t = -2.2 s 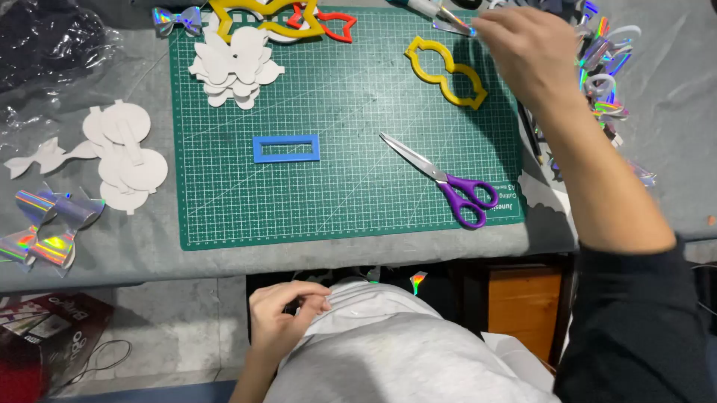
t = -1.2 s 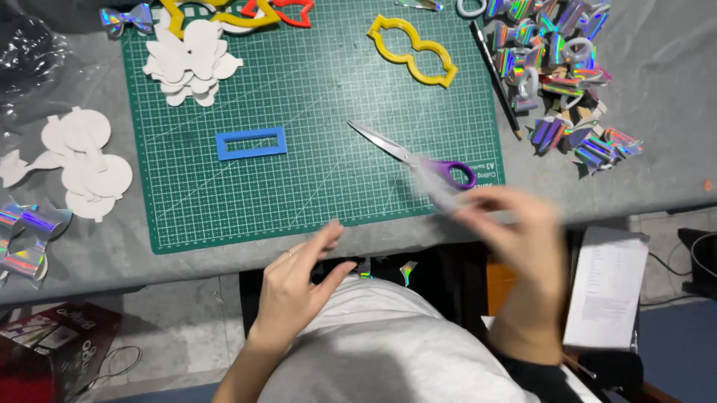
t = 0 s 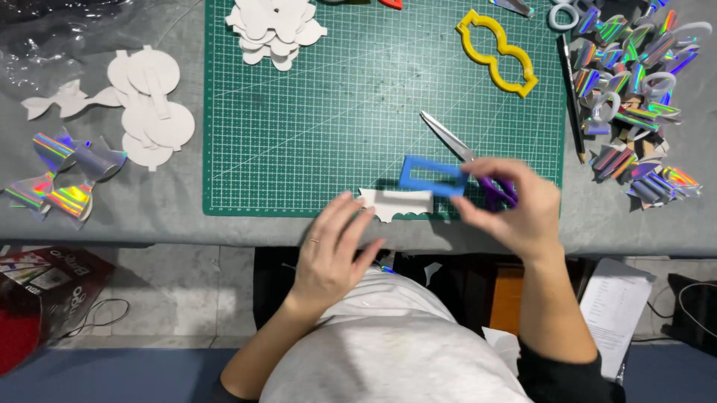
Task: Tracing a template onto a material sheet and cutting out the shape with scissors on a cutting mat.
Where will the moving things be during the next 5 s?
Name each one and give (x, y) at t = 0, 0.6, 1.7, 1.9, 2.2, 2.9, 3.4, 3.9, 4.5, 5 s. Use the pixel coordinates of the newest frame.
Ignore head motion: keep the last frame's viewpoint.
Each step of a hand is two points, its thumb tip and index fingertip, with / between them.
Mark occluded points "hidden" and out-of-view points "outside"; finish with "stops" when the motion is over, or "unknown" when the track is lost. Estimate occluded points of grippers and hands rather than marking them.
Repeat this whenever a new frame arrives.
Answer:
blue rectangular template: (434, 177) (408, 196) (407, 196) (408, 196) (407, 197) (410, 196) (412, 198) stops
black pencil: (572, 98) (572, 98) (572, 98) (572, 98) (572, 98) (572, 98) (572, 98) (576, 92) (597, 116) (490, 208)
left hand: (382, 237)/(370, 210) (401, 214)/(397, 177) (404, 212)/(397, 181) (404, 213)/(397, 182) (405, 213)/(398, 182) (408, 213)/(406, 185) (411, 215)/(405, 193) stops
right hand: (452, 192)/(480, 161) (434, 210)/(451, 186) (433, 211)/(453, 182) (432, 211)/(453, 181) (433, 211)/(453, 182) (435, 209)/(455, 180) (438, 209)/(450, 181) (582, 139)/(600, 135) (584, 123)/(604, 112) (442, 201)/(467, 196)

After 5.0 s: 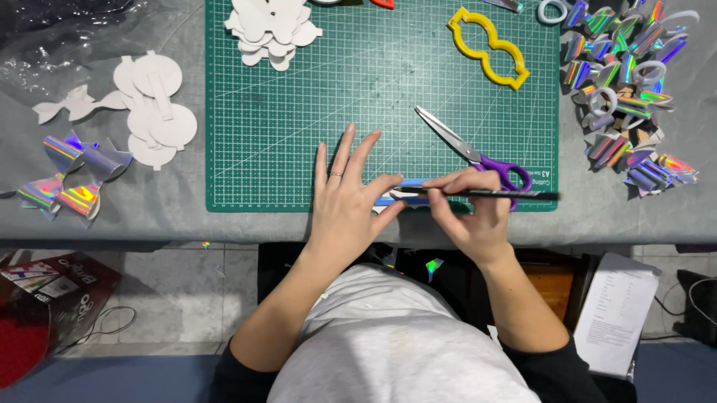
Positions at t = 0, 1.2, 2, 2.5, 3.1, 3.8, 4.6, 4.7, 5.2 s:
blue rectangular template: (401, 194) (404, 192) (405, 193) (383, 196) stops
black pencil: (476, 194) (474, 205) (534, 206) (455, 218) (446, 211) (447, 211) (455, 213) (481, 229) (514, 202)
left hand: (400, 208)/(397, 186) (404, 206)/(398, 184) (405, 208)/(400, 184) (382, 212)/(374, 187) (387, 213)/(378, 186) (387, 211)/(380, 185) stops
right hand: (433, 192)/(456, 185) (440, 196)/(448, 188) (471, 190)/(481, 181) (422, 209)/(428, 180) (405, 211)/(411, 181) (405, 212)/(413, 183) (416, 210)/(423, 180) (453, 204)/(446, 181) (458, 194)/(487, 189)

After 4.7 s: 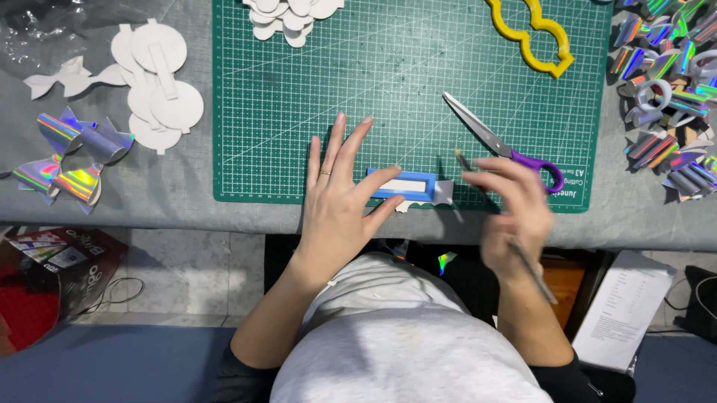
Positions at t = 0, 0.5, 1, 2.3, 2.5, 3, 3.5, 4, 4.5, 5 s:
blue rectangular template: (401, 185) (401, 184) (401, 185) (400, 185) (397, 182) (399, 189) (432, 196) (429, 193) (426, 188) (426, 187)
black pencil: (506, 227) (542, 197) (523, 197) (476, 216) (452, 218) (583, 229) (492, 215) (490, 210) (487, 205) (488, 203)
left hand: (403, 203)/(398, 176) (402, 201)/(397, 177) (402, 203)/(396, 178) (396, 203)/(395, 178) (394, 204)/(395, 176) (400, 210)/(394, 182) (428, 215)/(427, 182) (424, 212)/(424, 175) (403, 209)/(396, 170) (420, 207)/(417, 172)
right hand: (475, 197)/(469, 171) (479, 184)/(511, 181) (459, 187)/(490, 185) (419, 191)/(441, 194) (394, 194)/(416, 193) (525, 194)/(548, 198) (449, 211)/(461, 180) (445, 212)/(458, 179) (442, 205)/(454, 173) (441, 206)/(455, 173)

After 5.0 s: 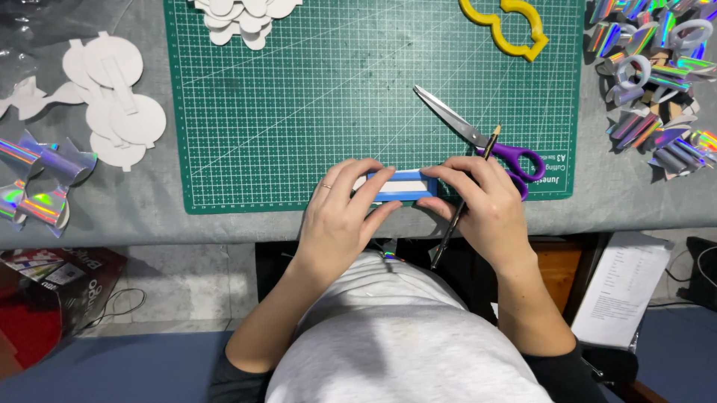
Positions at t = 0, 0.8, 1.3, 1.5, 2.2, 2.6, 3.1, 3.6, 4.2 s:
black pencil: (466, 198) (466, 198) (545, 199) (543, 200) (521, 222) (524, 211) (471, 189) (523, 208) (476, 218)
left hand: (396, 206)/(390, 171) (405, 204)/(403, 174) stops
right hand: (420, 203)/(431, 169) (422, 206)/(433, 167) (474, 190)/(508, 185) (472, 186)/(506, 184) (458, 192)/(489, 195) (455, 189)/(480, 197) (404, 192)/(427, 185) (457, 183)/(486, 185) (409, 192)/(432, 195)

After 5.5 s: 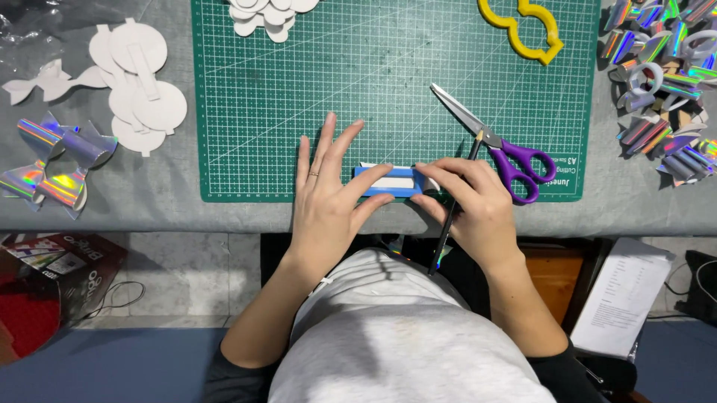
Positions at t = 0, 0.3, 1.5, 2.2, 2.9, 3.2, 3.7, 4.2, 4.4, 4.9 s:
white material scrap: (398, 181) (398, 181) (398, 181) (398, 181) (398, 181) (398, 181) (398, 181) (398, 181) (398, 181) (406, 168)
blue rectangular template: (389, 181) (391, 182) (393, 183) (392, 181) (392, 182) (393, 180) (352, 145) (325, 126) (313, 128) (313, 128)
black pencil: (456, 203) (456, 203) (505, 189) (466, 187) (489, 205) (457, 204) (570, 105) (548, 135) stops
purple-handled scissors: (494, 141) (494, 141) (494, 141) (494, 141) (494, 141) (494, 141) (494, 141) (494, 141) (499, 142) (513, 146)
left hand: (391, 201)/(389, 172) (393, 200)/(390, 171) (394, 200)/(392, 174) (391, 200)/(389, 173) (393, 200)/(389, 175) (386, 206)/(388, 175) (354, 167)/(339, 137) (366, 157)/(358, 125) (387, 186)/(394, 143) (373, 174)/(386, 129)
right hand: (414, 197)/(422, 165) (414, 201)/(421, 166) (442, 183)/(472, 178) (406, 186)/(430, 180) (425, 185)/(450, 184) (390, 188)/(415, 186) (552, 147)/(557, 134) (531, 177)/(543, 158) (525, 182)/(531, 148) (524, 182)/(533, 145)

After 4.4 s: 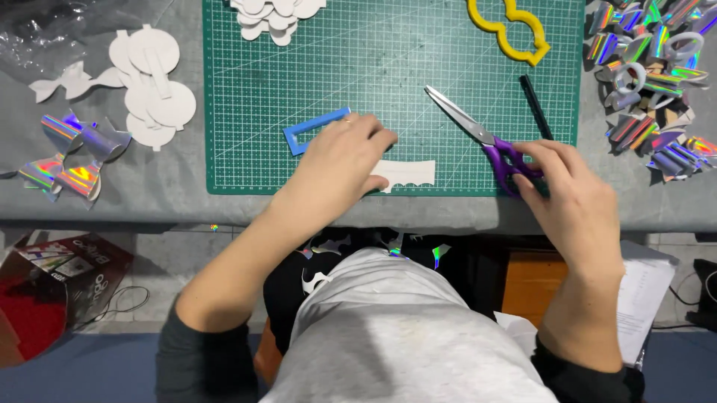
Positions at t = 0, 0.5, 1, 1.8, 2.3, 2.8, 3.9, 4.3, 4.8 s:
white material scrap: (399, 174) (402, 168) (418, 156) (394, 132) (411, 139) (414, 139) (413, 142) (409, 148) (414, 153)
purple-handled scissors: (488, 140) (503, 145) (489, 166) (445, 213) (421, 217) (422, 214) (425, 216) stops
left hand: (384, 184)/(389, 142) (370, 175)/(383, 131) (410, 167)/(407, 161) (398, 168)/(397, 163) (413, 176)/(406, 176) (415, 180)/(410, 184) (413, 185)/(413, 186) (408, 177)/(406, 171) (411, 177)/(411, 177)
right hand: (515, 179)/(519, 146) (514, 180)/(521, 144) (438, 191)/(463, 183) (418, 261)/(422, 235) (396, 265)/(404, 238) (394, 263)/(397, 229) (390, 264)/(413, 243) stops

